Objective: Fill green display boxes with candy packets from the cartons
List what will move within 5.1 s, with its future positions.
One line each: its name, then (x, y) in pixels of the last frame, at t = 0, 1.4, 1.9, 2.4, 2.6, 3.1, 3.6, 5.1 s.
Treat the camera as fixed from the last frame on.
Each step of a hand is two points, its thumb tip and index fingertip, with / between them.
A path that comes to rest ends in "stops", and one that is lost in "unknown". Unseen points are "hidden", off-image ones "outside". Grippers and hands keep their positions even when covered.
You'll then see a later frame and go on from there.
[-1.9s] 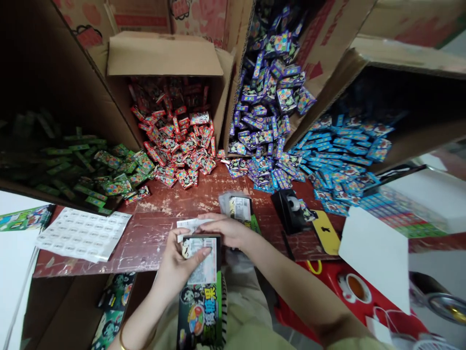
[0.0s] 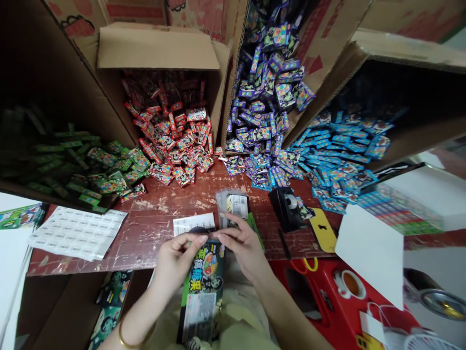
green and black display box: (202, 292) (192, 239) hidden hidden hidden hidden hidden hidden
green and black display box: (239, 220) (239, 220) (239, 220) (239, 220) (239, 220) (245, 222) (235, 243) (218, 225)
right hand: (219, 234)/(223, 213) (202, 233)/(203, 226) (433, 214)/(424, 206) (370, 200)/(365, 195) (265, 193)/(261, 192) (241, 199)/(245, 200) (247, 213)/(248, 211) (225, 238)/(227, 230)

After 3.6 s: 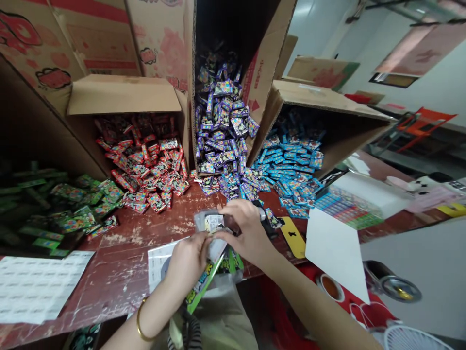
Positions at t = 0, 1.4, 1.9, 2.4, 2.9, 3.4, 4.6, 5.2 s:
green and black display box: (206, 264) (188, 248) (193, 258) (178, 267) (194, 288) (195, 295) (190, 288) (190, 288)
blue candy packet: hidden hidden hidden (302, 212) (251, 228) (217, 221) hidden hidden
purple candy packet: (273, 220) (273, 220) (273, 220) (273, 220) (273, 220) (273, 220) hidden (273, 206)
left hand: (208, 240)/(213, 241) (190, 219)/(185, 230) (185, 233)/(179, 245) (169, 242)/(167, 238) (191, 253)/(194, 251) (194, 254)/(199, 257) (187, 252)/(185, 253) (190, 251)/(188, 250)
right hand: (214, 232)/(216, 230) (197, 261)/(200, 252) (256, 218)/(254, 218) (291, 217)/(305, 204) (254, 243)/(246, 221) (217, 227)/(214, 215) (275, 228)/(263, 213) (273, 206)/(271, 203)

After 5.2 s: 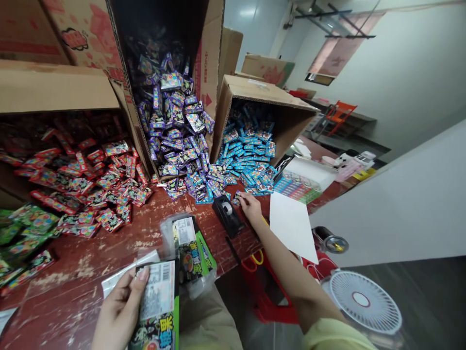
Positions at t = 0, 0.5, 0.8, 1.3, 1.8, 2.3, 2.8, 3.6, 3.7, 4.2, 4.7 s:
green and black display box: (155, 313) (154, 338) outside (147, 342) (138, 335) (135, 341) (133, 333) (134, 334) (136, 333) outside outside
purple candy packet: (239, 198) (190, 213) (148, 269) (134, 279) hidden hidden hidden hidden hidden hidden hidden
red candy packet: hidden hidden hidden hidden hidden hidden (172, 189) (172, 211) (168, 216) (132, 239) (138, 272)
left hand: (150, 270)/(151, 269) (159, 281)/(145, 272) (158, 289)/(135, 286) (153, 284)/(128, 278) (139, 286)/(120, 285) (137, 284)/(118, 282) (137, 283)/(116, 283) (135, 279)/(119, 274) (132, 277)/(116, 275) (140, 291)/(121, 284) (142, 293)/(116, 276)
right hand: (239, 198)/(237, 195) (198, 201)/(197, 192) (142, 255)/(141, 259) (139, 271)/(135, 269) (188, 187)/(191, 178) (176, 189)/(169, 184) (172, 194)/(177, 183) (168, 217)/(178, 208) (165, 223)/(174, 213) (128, 239)/(136, 229) (145, 266)/(140, 261)

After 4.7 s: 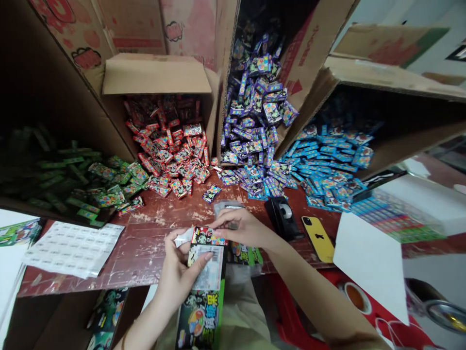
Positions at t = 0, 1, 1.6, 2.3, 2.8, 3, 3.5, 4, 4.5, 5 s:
green and black display box: (200, 297) (171, 286) (194, 294) (191, 300) (192, 305) (193, 306) (194, 301) (190, 310) stops
green candy packet: hidden (121, 192) (200, 231) (196, 233) (198, 250) (201, 252) (195, 252) hidden hidden hidden
left hand: (208, 254)/(189, 232) (162, 248)/(151, 246) (195, 250)/(178, 243) (195, 255)/(174, 242) (196, 260)/(191, 249) (196, 262)/(190, 252) (191, 262)/(174, 240) (189, 265)/(186, 262) (187, 253)/(190, 260) (192, 254)/(190, 258)
right hand: (215, 234)/(210, 229) (127, 192)/(134, 186) (198, 229)/(194, 221) (203, 235)/(200, 224) (207, 260)/(199, 246) (208, 261)/(202, 248) (208, 261)/(214, 246) (197, 265)/(199, 264) (202, 251)/(202, 251) (208, 254)/(205, 254)

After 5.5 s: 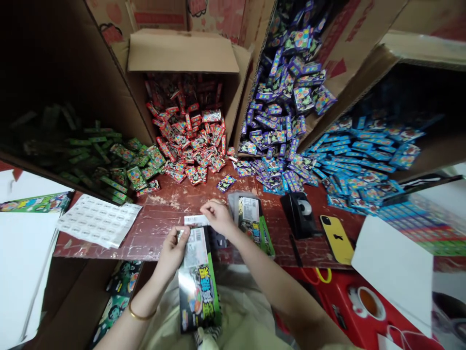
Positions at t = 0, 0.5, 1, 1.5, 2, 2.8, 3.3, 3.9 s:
green and black display box: (199, 278) (195, 277) (195, 278) (198, 280) (207, 273) (214, 281) (215, 292) (217, 292)
left hand: (190, 229)/(191, 230) (188, 229)/(190, 232) (191, 231)/(189, 230) (206, 239)/(193, 228) (215, 279)/(209, 261) (211, 243)/(193, 221) (211, 244)/(205, 237) (215, 236)/(216, 239)
right hand: (202, 213)/(200, 215) (192, 215)/(188, 205) (194, 215)/(193, 198) (195, 233)/(193, 207) (211, 224)/(207, 208) (231, 244)/(245, 223) (225, 245)/(241, 216) (231, 237)/(235, 215)

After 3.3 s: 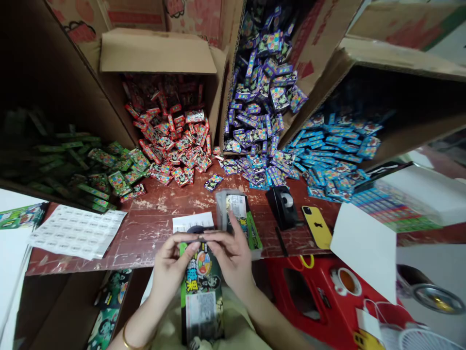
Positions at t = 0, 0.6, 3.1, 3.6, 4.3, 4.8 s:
green and black display box: (202, 290) (204, 290) (411, 201) hidden hidden hidden
green and black display box: (237, 218) (237, 218) (237, 218) (237, 218) (246, 219) (242, 245)
left hand: (197, 244)/(192, 237) (201, 235)/(202, 238) unknown
right hand: (211, 243)/(226, 213) (217, 234)/(221, 212) (410, 206)/(406, 193) (306, 201)/(302, 196) (249, 202)/(249, 209) (254, 213)/(253, 220)

